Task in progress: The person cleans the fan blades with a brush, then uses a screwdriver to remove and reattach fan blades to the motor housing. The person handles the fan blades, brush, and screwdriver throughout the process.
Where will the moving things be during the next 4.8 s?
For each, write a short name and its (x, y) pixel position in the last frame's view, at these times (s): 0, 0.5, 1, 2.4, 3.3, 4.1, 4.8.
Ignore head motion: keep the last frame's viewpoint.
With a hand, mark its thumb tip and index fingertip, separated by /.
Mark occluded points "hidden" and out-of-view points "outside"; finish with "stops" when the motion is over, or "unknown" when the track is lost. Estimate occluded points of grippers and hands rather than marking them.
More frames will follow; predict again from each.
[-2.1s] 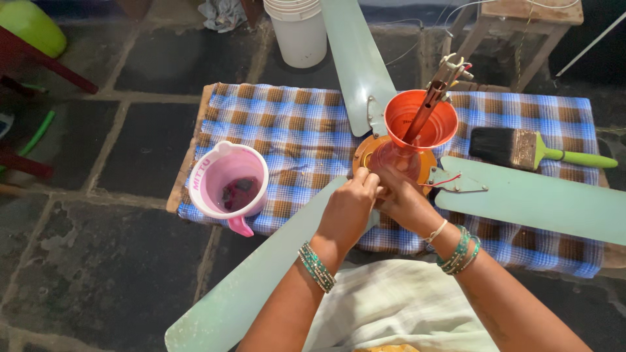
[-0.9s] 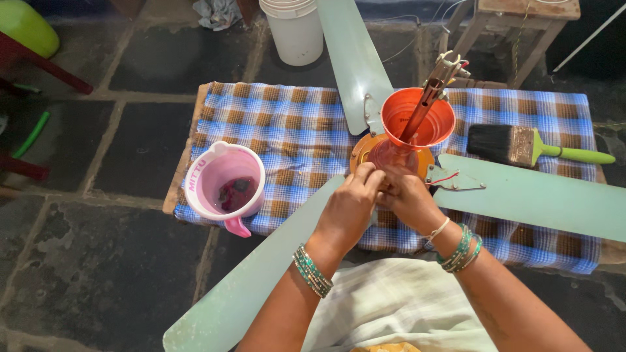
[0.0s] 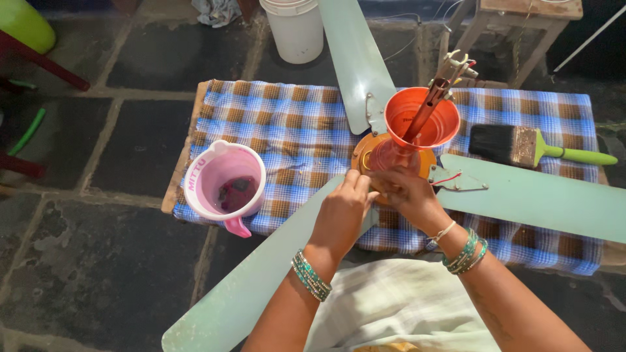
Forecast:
green-handled screwdriver: hidden (319, 191) (280, 196) (269, 203) (261, 207) (254, 210) (348, 172)
left hand: (375, 197)/(364, 188) (309, 195)/(299, 190) (244, 207)/(243, 206) (228, 220)/(230, 219) (222, 227)/(222, 225) (217, 229)/(216, 223) (347, 175)/(343, 160)
right hand: (383, 196)/(374, 175) (381, 204)/(372, 193) (375, 200)/(374, 180) (378, 200)/(371, 186) (357, 191)/(350, 181) (332, 171)/(326, 162) (362, 183)/(362, 174)

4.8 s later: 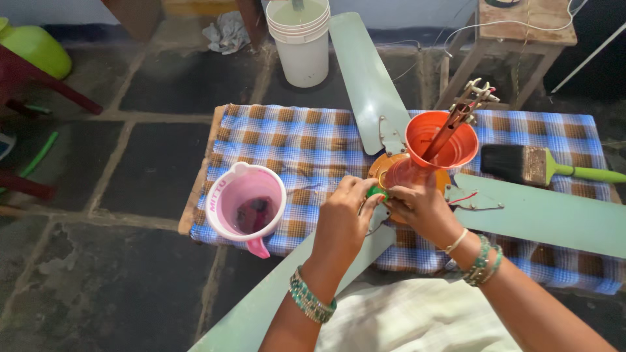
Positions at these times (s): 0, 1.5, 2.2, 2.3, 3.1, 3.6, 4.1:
green-handled screwdriver: (378, 194) (381, 191) hidden hidden hidden hidden (395, 192)
left hand: (381, 197)/(376, 182) (387, 196)/(378, 190) (388, 194)/(377, 189) (387, 192)/(379, 182) (379, 203)/(375, 190) (387, 201)/(385, 191) (343, 216)/(328, 208)
right hand: (389, 204)/(388, 195) (387, 204)/(384, 184) (383, 201)/(382, 193) (385, 202)/(381, 190) (386, 209)/(379, 196) (387, 207)/(388, 196) (388, 201)/(384, 178)

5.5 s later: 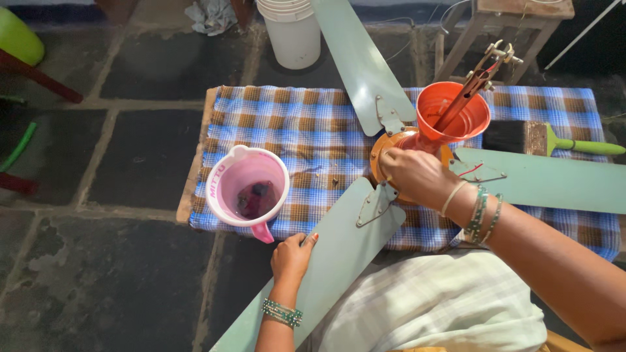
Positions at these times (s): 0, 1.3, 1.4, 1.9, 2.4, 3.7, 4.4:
green-handled screwdriver: hidden hidden hidden (401, 175) (389, 179) (387, 183) (388, 186)
right hand: (400, 177)/(389, 168) (417, 173)/(416, 172) (417, 175)/(416, 173) (414, 179)/(411, 173) (393, 183)/(390, 175) (392, 186)/(385, 176) (398, 187)/(387, 178)

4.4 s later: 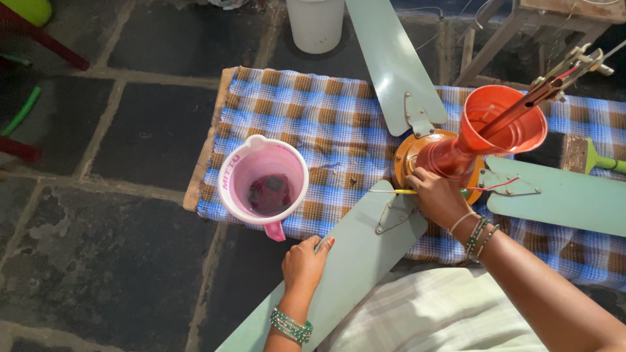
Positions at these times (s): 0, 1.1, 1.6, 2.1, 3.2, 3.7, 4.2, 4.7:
green-handled screwdriver: (410, 192) (412, 196) (407, 193) (402, 176) (387, 215) (385, 225) (383, 247) (460, 275)
pale green fan blade: (327, 280) (322, 284) (323, 285) (300, 323) (204, 159) (232, 143) stops
left hand: (332, 237)/(320, 242) (332, 238)/(320, 247) (333, 239)/(320, 247) (282, 297)/(270, 305) (188, 130)/(191, 139) (194, 145)/(190, 140) (327, 221)/(325, 197) (404, 242)/(402, 264)
right hand: (420, 193)/(410, 183) (423, 197)/(412, 182) (417, 196)/(405, 187) (389, 182)/(392, 176) (378, 222)/(375, 213) (376, 232)/(373, 218) (375, 254)/(366, 238) (470, 293)/(458, 269)

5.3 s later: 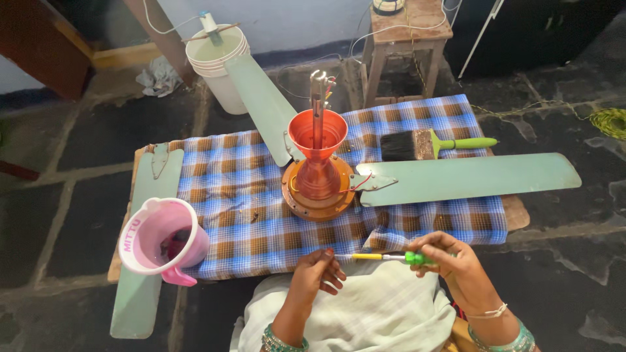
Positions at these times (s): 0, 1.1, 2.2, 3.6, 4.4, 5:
green-handled screwdriver: (387, 257) (443, 215) (377, 179) (355, 173) (355, 180) (363, 195)
left hand: (328, 249)/(336, 266) (357, 205)/(351, 205) (354, 209)/(347, 209) (361, 181)/(355, 163) (365, 183)/(358, 172) (362, 201)/(362, 193)
right hand: (426, 248)/(417, 245) (458, 211)/(453, 207) (375, 185)/(373, 174) (364, 177)/(353, 161) (360, 179)/(357, 167) (363, 198)/(357, 185)

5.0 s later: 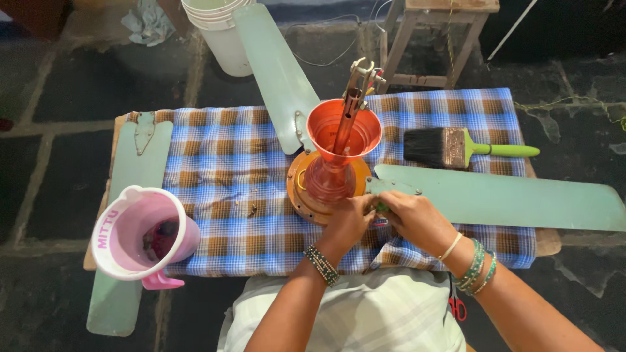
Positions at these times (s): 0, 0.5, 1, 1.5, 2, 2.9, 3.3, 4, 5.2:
green-handled screwdriver: (380, 207) (388, 178) (391, 176) (391, 183) (393, 180) (383, 196) (387, 180) stops
left hand: (378, 211)/(378, 201) (387, 183)/(389, 170) (385, 187)/(390, 174) (387, 191)/(392, 172) (391, 188)/(396, 172) (385, 199)/(391, 188) (387, 188)/(395, 175) (387, 184)/(396, 169) (388, 190)/(388, 174)
right hand: (382, 213)/(377, 197) (386, 182)/(387, 169) (387, 183)/(391, 170) (396, 188)/(389, 172) (392, 185)/(396, 172) (386, 199)/(387, 187) (392, 186)/(392, 172) (390, 183)/(390, 168) (388, 189)/(383, 171)

